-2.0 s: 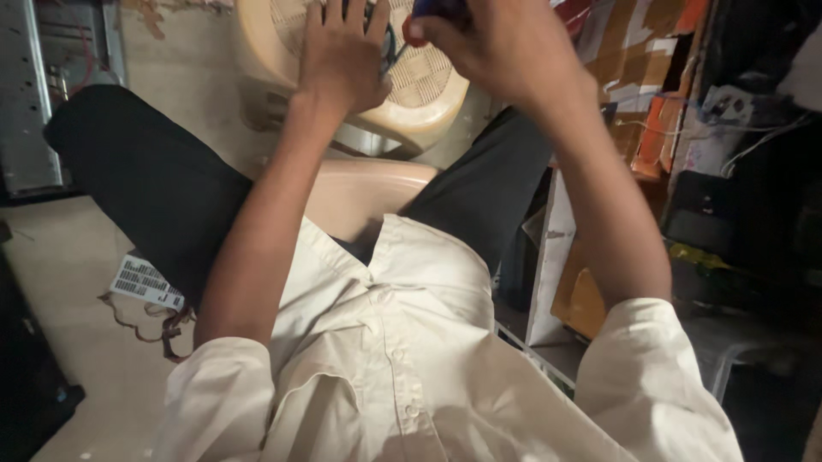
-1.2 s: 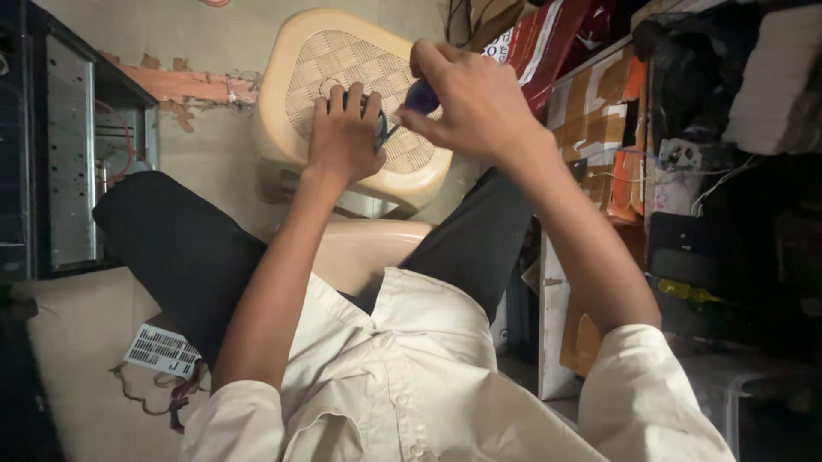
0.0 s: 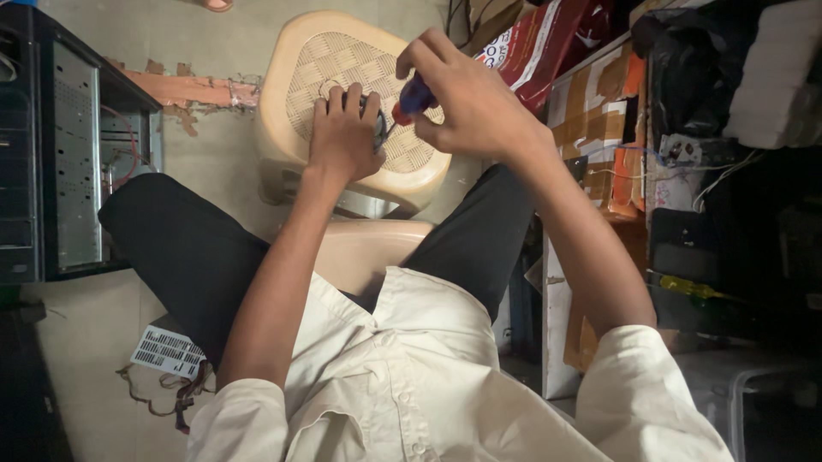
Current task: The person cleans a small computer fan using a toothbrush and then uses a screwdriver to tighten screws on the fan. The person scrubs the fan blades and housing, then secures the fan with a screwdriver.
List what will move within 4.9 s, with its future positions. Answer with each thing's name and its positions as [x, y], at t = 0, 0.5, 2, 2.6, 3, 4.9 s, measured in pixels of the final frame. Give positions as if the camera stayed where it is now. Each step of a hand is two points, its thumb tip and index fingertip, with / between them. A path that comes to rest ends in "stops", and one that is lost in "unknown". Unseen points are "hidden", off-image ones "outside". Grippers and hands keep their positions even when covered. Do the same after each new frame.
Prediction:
right hand: [413, 118]/[413, 72] [415, 111]/[425, 66] [413, 108]/[419, 68] [411, 98]/[427, 63] [418, 106]/[418, 73] [426, 102]/[425, 70]

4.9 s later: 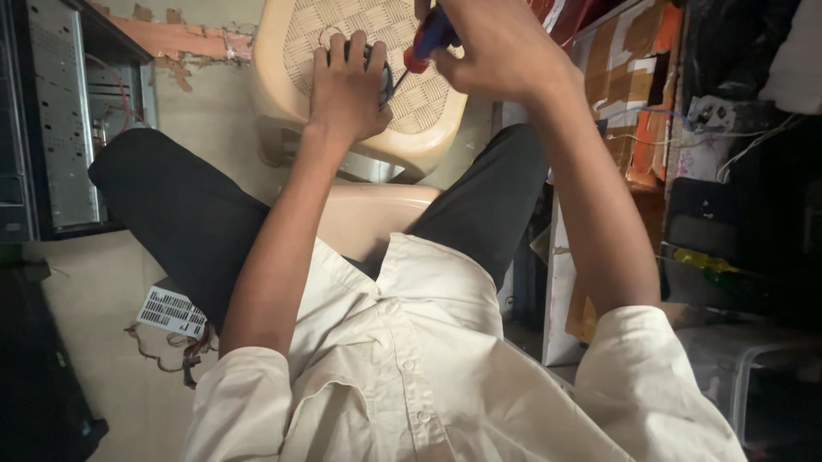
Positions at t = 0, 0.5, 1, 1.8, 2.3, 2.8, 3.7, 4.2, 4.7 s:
blue and red screwdriver: [420, 53] [417, 55] [416, 54] [417, 51] [424, 62] [431, 71] [363, 177] stops
left hand: [382, 112]/[377, 43] [380, 112]/[375, 43] [378, 112]/[373, 45] [380, 112]/[374, 45] [379, 112]/[370, 46] [384, 117]/[376, 44] [381, 181]/[372, 181] stops

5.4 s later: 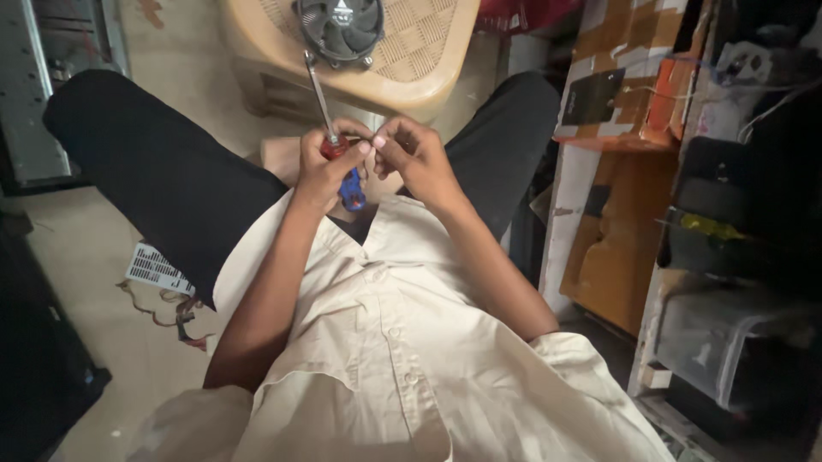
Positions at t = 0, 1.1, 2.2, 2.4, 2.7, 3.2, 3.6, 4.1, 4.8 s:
blue and red screwdriver: [335, 145] [322, 150] [423, 133] [423, 133] [429, 126] [433, 116] [433, 115] [555, 77] [572, 67]
small metal screw: [371, 142] hidden [259, 102] [265, 103] [282, 102] [289, 110] [293, 114] [468, 10] [491, 4]
left hand: [368, 146]/[368, 142] [263, 103]/[251, 103] [256, 103]/[248, 96] [261, 103]/[256, 98] [275, 103]/[270, 93] [287, 112]/[282, 104] [318, 115]/[312, 102] [446, 308]/[460, 278] [396, 124]/[373, 80]
right hand: [378, 141]/[377, 145] [365, 161]/[374, 138] [490, 150]/[501, 128] [490, 148]/[504, 126] [493, 131]/[507, 111] [499, 104]/[501, 96] [502, 100]/[493, 95] [627, 92]/[595, 83] [642, 86]/[611, 83]

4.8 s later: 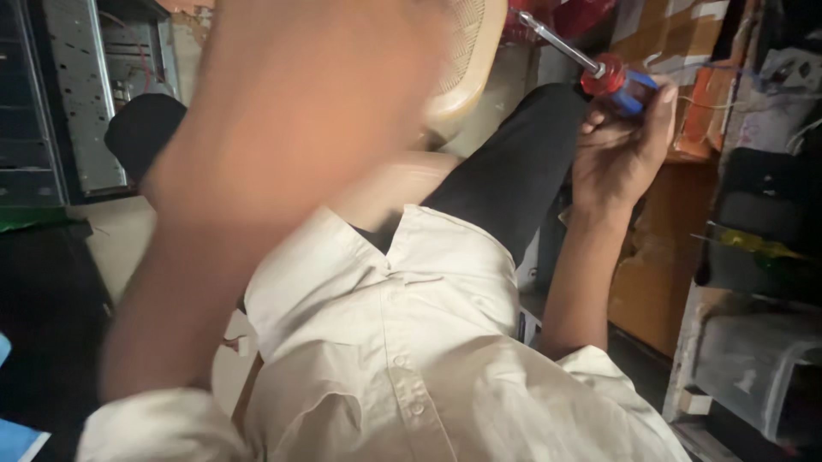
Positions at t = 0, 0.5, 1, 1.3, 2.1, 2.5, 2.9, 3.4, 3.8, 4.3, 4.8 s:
blue and red screwdriver: [604, 77] [599, 78] [594, 73] [572, 83] [503, 44] [485, 44] [483, 41] [481, 37] [513, 38] [538, 80] [537, 111]
round black computer fan: [375, 30] [376, 25] [392, 36] [390, 34] [382, 42] [379, 44] [379, 42] [378, 42] [373, 43] [368, 38] [368, 38]
small metal screw: [521, 15] [500, 20] [491, 9] [459, 42] [415, 64] [398, 71] [400, 68] [403, 63] [422, 58] [404, 78] [394, 97]
left hand: [421, 134]/[399, 93] [413, 60]/outside [406, 89]/outside [395, 78]/[419, 3] [419, 36]/outside [418, 36]/outside [418, 36]/outside [418, 35]/outside [405, 23]/outside [402, 99]/[388, 57] [390, 100]/[388, 90]
right hand: [679, 96]/[645, 93] [673, 91]/[655, 84] [660, 89]/[653, 84] [627, 90]/[644, 79] [527, 45]/[565, 16] [507, 44]/[540, 8] [508, 41]/[536, 4] [504, 39]/[529, 1] [540, 38]/[581, 1] [571, 90]/[643, 58] [579, 126]/[651, 95]

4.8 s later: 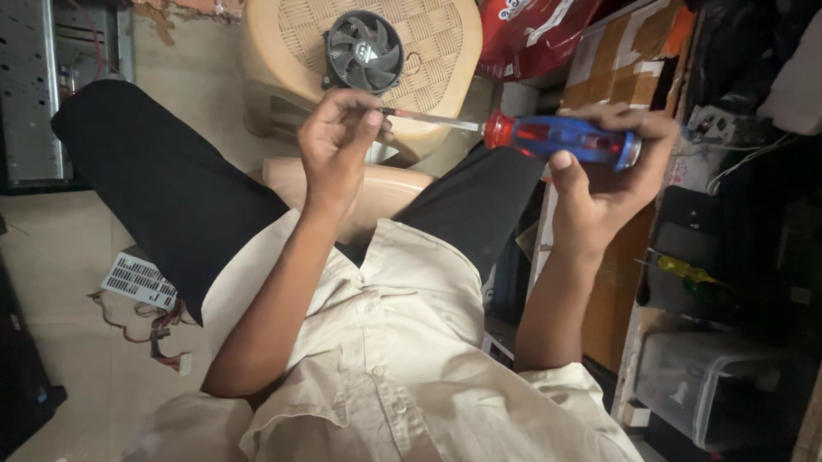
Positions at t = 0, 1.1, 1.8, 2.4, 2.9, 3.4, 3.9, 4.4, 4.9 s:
blue and red screwdriver: [520, 133] [516, 141] [507, 144] [486, 129] [501, 129] [526, 83] [480, 69] [471, 67] [463, 63]
small metal screw: [381, 110] [375, 115] [369, 116] [378, 134] [394, 134] [418, 92] [396, 83] [394, 84] [389, 86]
left hand: [378, 113]/[376, 103] [370, 115]/[368, 106] [369, 117]/[368, 109] [378, 137]/[369, 127] [396, 137]/[394, 125] [389, 103]/[375, 10] [389, 102]/[378, 21] stops
right hand: [558, 150]/[617, 128] [559, 158]/[612, 144] [544, 161]/[602, 144] [537, 121]/[544, 100] [551, 121]/[553, 99] [548, 82]/[610, 48] [489, 68]/[539, 39] [478, 65]/[528, 35] [466, 59]/[516, 29]

